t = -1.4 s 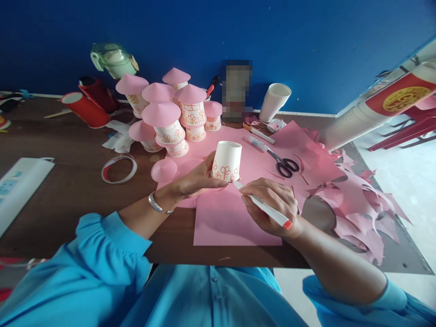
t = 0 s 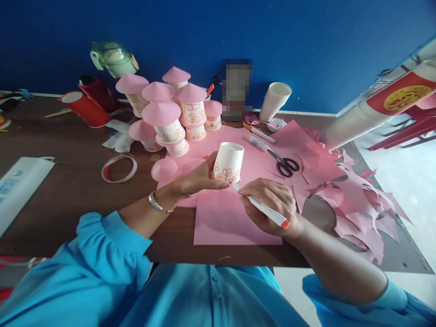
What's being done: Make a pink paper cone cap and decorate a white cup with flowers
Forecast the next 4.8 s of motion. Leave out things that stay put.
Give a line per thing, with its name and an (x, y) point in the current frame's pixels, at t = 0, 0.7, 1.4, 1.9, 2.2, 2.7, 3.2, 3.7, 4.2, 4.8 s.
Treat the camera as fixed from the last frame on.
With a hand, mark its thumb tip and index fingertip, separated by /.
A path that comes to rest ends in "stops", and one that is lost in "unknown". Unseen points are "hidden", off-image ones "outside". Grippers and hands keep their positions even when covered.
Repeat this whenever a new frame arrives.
left hand: (231, 188)/(235, 159) (234, 181)/(238, 168) stops
right hand: (244, 195)/(239, 196) (247, 193)/(242, 187) (246, 194)/(243, 192) (247, 193)/(243, 193) (246, 192)/(243, 193) (245, 194)/(242, 195) (248, 195)/(245, 195) (248, 192)/(246, 193) (249, 193)/(245, 194) (246, 197)/(244, 198)

